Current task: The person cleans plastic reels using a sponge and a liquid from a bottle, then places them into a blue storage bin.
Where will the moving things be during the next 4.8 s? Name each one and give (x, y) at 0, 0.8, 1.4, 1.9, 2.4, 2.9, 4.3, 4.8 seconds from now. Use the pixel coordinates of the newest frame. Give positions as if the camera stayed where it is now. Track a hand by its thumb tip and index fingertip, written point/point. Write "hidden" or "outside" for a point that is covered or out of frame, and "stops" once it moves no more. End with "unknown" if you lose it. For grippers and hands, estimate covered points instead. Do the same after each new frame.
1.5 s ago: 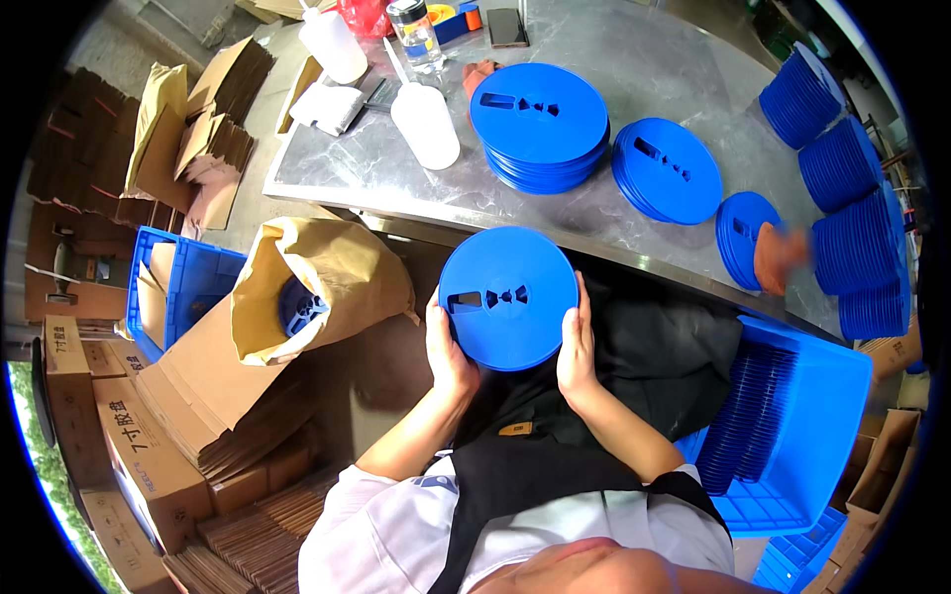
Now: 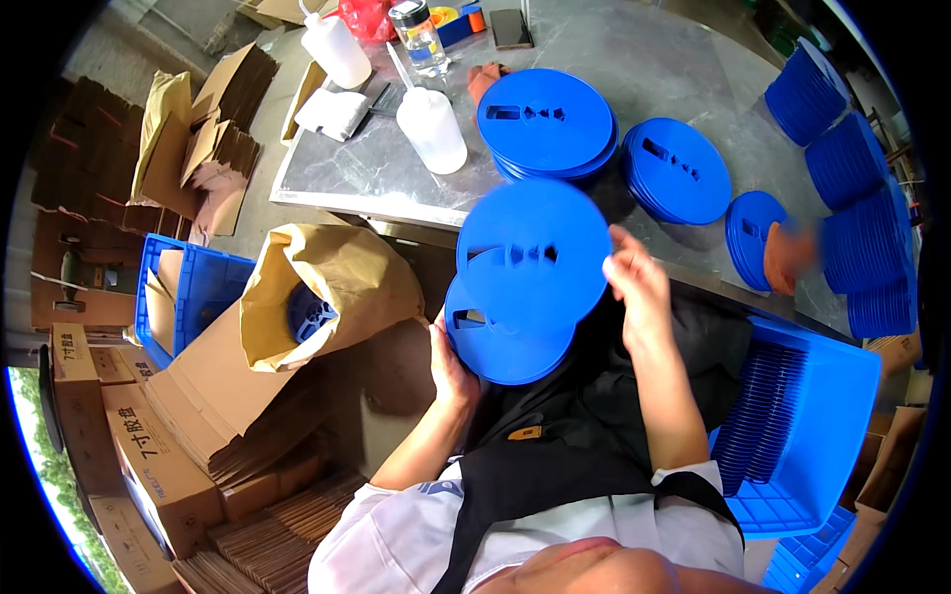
bunch of blue reels: (508, 330) (504, 310) (497, 312) (526, 234) (558, 90) (550, 83) hidden hidden
blue plastic reel: (533, 255) (554, 130) (554, 124) (554, 124) hidden hidden hidden hidden
blue plastic reel: hidden hidden hidden hidden hidden hidden (542, 137) (555, 152)
left hand: (435, 323)/(456, 299) (435, 328)/(454, 304) (413, 330)/(444, 306) (415, 247)/(433, 208) (475, 75)/(483, 73) (472, 75)/(462, 55) (462, 196)/(513, 149) (476, 204)/(522, 162)
right hand: (606, 264)/(610, 271) (583, 192)/(579, 170) (566, 382)/(572, 323) (627, 256)/(626, 202) (634, 85)/(624, 76) (629, 83)/(635, 61) (560, 168)/(603, 96) (566, 181)/(617, 93)

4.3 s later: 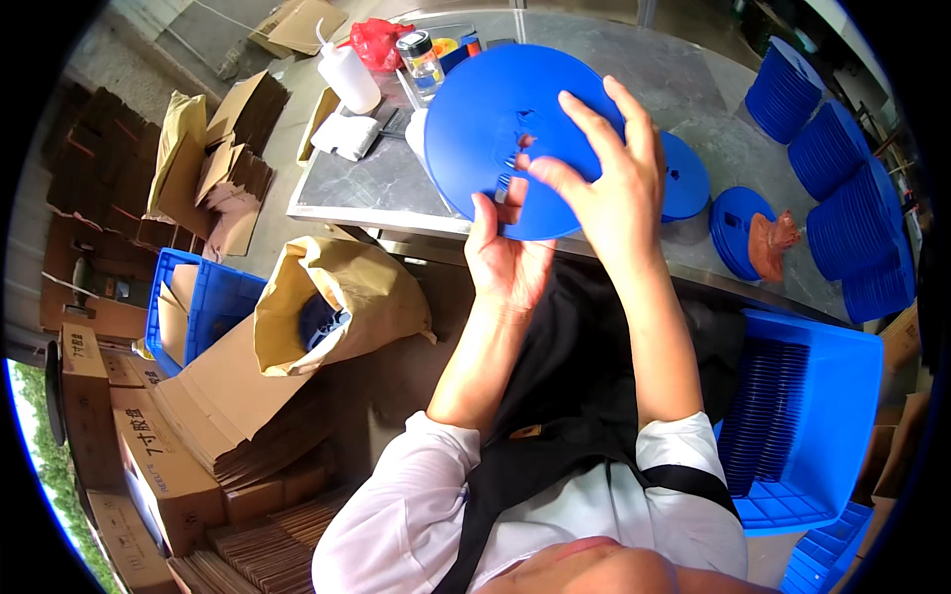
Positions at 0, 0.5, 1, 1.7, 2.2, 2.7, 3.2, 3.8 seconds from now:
blue plastic reel: (525, 143) (537, 156) (541, 165) (667, 295) (672, 304) (713, 328) (748, 269) (632, 271)
blue plastic reel: hidden hidden hidden (665, 170) (650, 174) (654, 242) (649, 245) (632, 274)
left hand: (461, 196)/(503, 156) (474, 204)/(511, 168) (476, 213)/(511, 177) (614, 257)/(622, 254) (614, 187)/(584, 163) (595, 269)/(589, 241) (595, 282)/(581, 247) (584, 277)/(543, 228)
right hand: (541, 167)/(571, 104) (548, 180)/(584, 101) (547, 187)/(586, 111) (726, 310)/(725, 286) (725, 315)/(721, 293) (750, 338)/(749, 311) (787, 325)/(795, 309) (697, 292)/(715, 263)

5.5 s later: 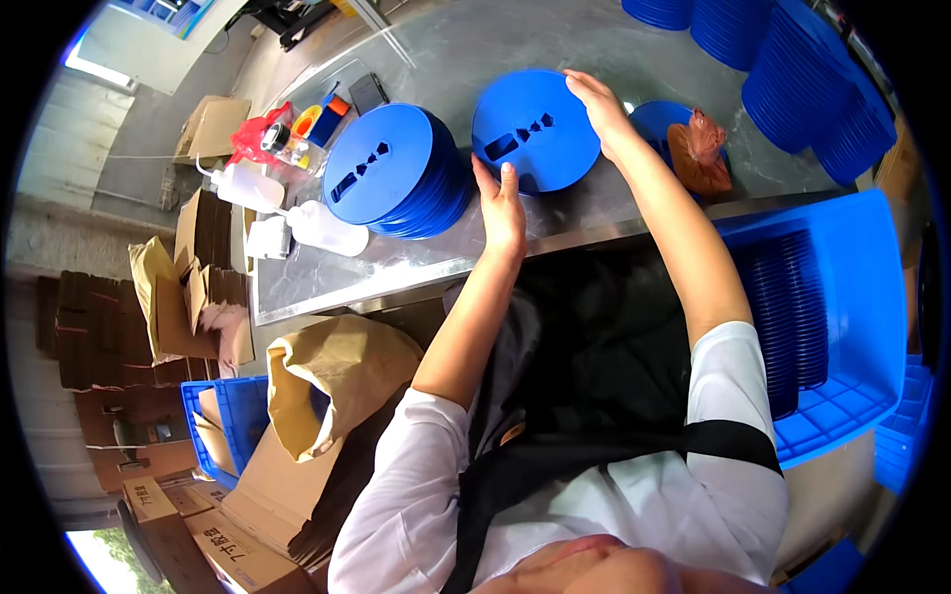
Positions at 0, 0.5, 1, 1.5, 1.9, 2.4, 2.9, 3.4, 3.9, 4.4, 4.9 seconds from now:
short stack of blue reels: (535, 132) (523, 139) (731, 222) (831, 393) (808, 411) (804, 412) (797, 405) hidden hidden hidden hidden
blue plastic reel: hidden hidden hidden hidden hidden hidden (798, 423) (830, 420) (849, 341) (797, 281) (810, 286)
left hand: (505, 163)/(471, 154) (466, 148)/(482, 141) (616, 178)/(639, 159) (799, 368)/(805, 381) (783, 392)/(781, 409) (786, 391)/(781, 407) (782, 385)/(768, 407) (795, 408)/(785, 423) (833, 294)/(840, 314) (781, 243)/(785, 247) (791, 248)/(796, 258)
right hand: (561, 77)/(553, 76) (558, 94)/(547, 96) (776, 283)/(792, 237) (866, 376)/(862, 377) (837, 377)/(834, 382) (829, 381)/(826, 383) (824, 361)/(821, 376) (859, 410)/(861, 402) (868, 392)/(875, 381) (781, 351)/(800, 368) (807, 389)/(803, 390)

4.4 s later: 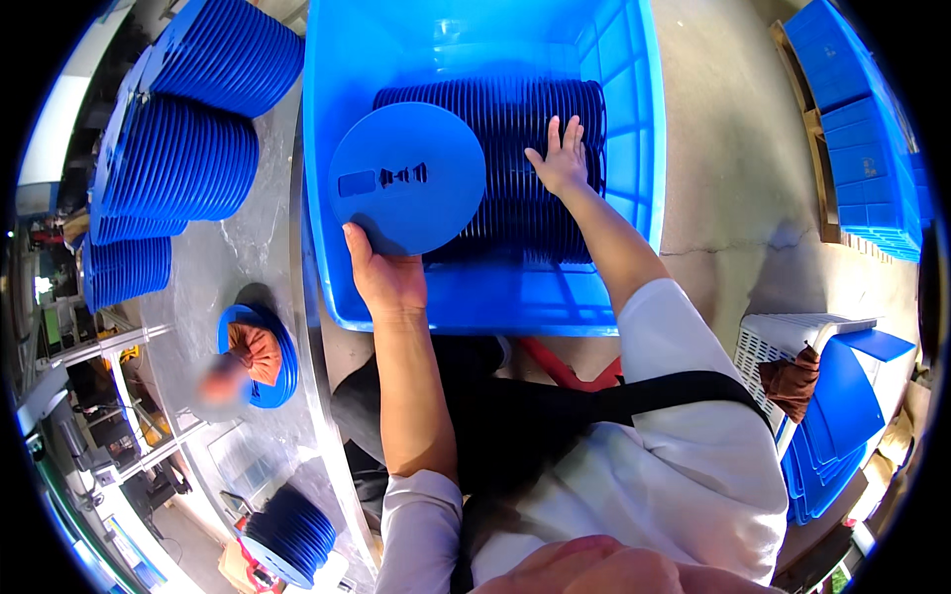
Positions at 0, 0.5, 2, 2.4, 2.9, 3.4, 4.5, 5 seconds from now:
tall stack of blue reels: (287, 539) (287, 539) (287, 539) (287, 539) (287, 539) (287, 539) (256, 564) (210, 268)
blue plastic reel: (407, 178) (412, 164) (407, 158) (366, 235) (281, 552) (269, 533) hidden hidden
blue plastic reel: hidden hidden (512, 36) (363, 233) (279, 552) (267, 534) hidden hidden
left hand: (345, 225)/(362, 197) (351, 211)/(374, 183) (350, 213)/(371, 184) (298, 284)/(300, 252) outside/(280, 576) (288, 573)/(283, 555) outside/(252, 592) (171, 364)/(199, 270)
right hand: (535, 146)/(565, 115) (598, 103)/(599, 105) (564, 15)/outside (449, 176)/(428, 149) (249, 512)/(233, 498) (221, 517)/(230, 497) (218, 554)/(208, 533) (261, 46)/(262, 48)

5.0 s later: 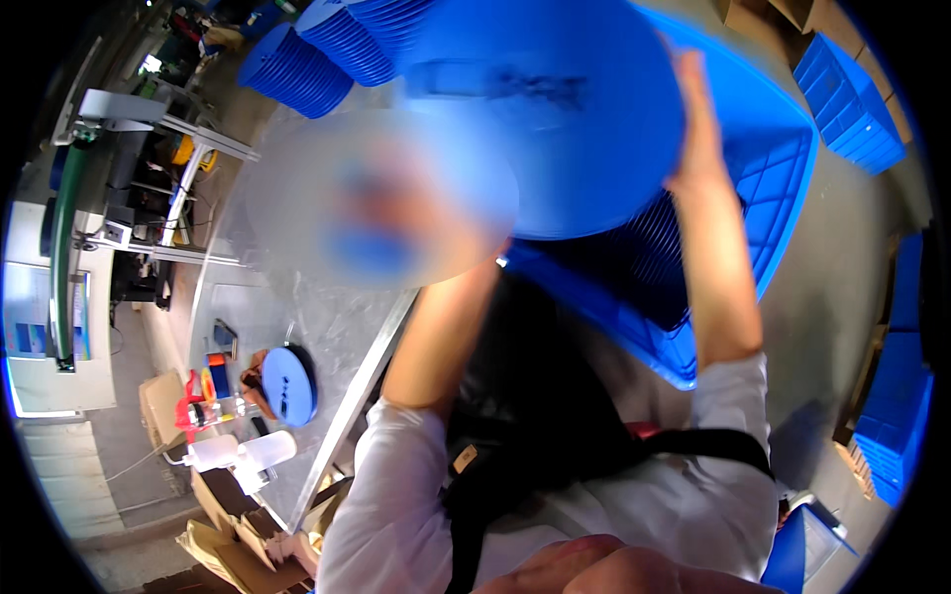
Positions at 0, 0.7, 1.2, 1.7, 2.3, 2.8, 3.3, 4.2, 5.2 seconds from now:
tall stack of blue reels: (542, 111) (646, 109) (640, 111) (637, 109) (632, 116) stops
left hand: (394, 143)/(457, 110) (592, 132)/(632, 129) (584, 132)/(631, 136) (583, 135)/(618, 144) (603, 157)/(621, 166) (635, 176)/(644, 184) (647, 257)/(646, 250) (655, 255)/(651, 251) (660, 278)/(659, 270)
right hand: (692, 57)/(638, 35) (631, 54)/(655, 53) (619, 56)/(632, 53) (625, 41)/(647, 33) (689, 185)/(706, 168) (680, 195)/(700, 174) (682, 175)/(700, 168) (620, 93)/(631, 90) (632, 70)/(640, 75)

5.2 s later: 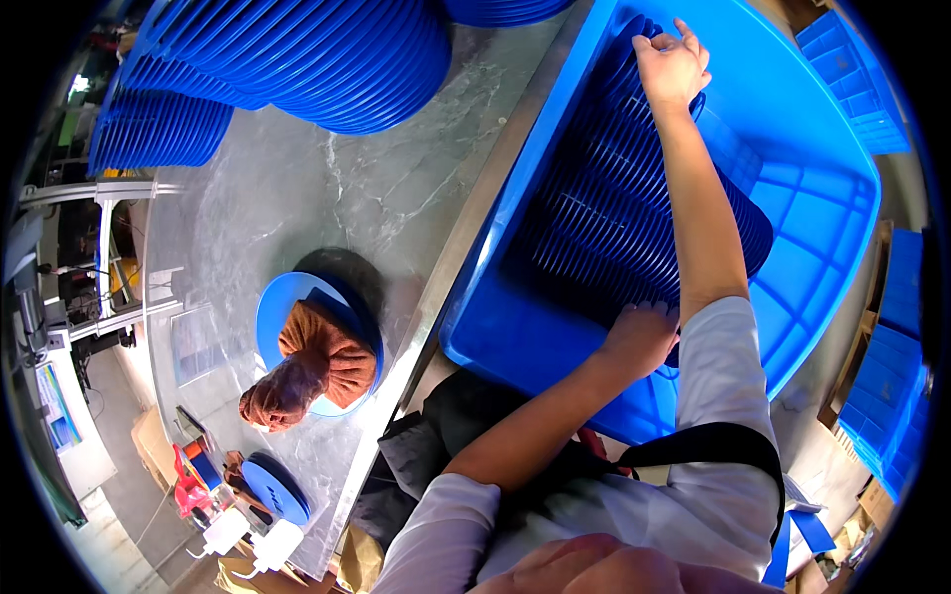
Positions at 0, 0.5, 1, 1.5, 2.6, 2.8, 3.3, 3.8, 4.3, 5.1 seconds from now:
brown cloth: (235, 474) (235, 474) (235, 474) (235, 474) (235, 474) (235, 474) (204, 475) (565, 348) (599, 63) (575, 77)
left hand: (667, 338)/(666, 326) (665, 336)/(661, 319) (653, 344)/(653, 316) (655, 355)/(659, 323) (492, 464)/(495, 435) (271, 484)/(251, 480) (215, 479)/(208, 465) (511, 493)/(516, 473) (541, 436)/(550, 421) (559, 434)/(566, 421)
right hand: (638, 40)/(647, 46) (616, 43)/(631, 46) (715, 137)/(737, 134) (683, 155)/(702, 152) (591, 267)/(593, 229) (498, 370)/(471, 340) (490, 438)/(451, 431) (602, 324)/(587, 272) (632, 37)/(610, 34) (593, 33)/(585, 41)

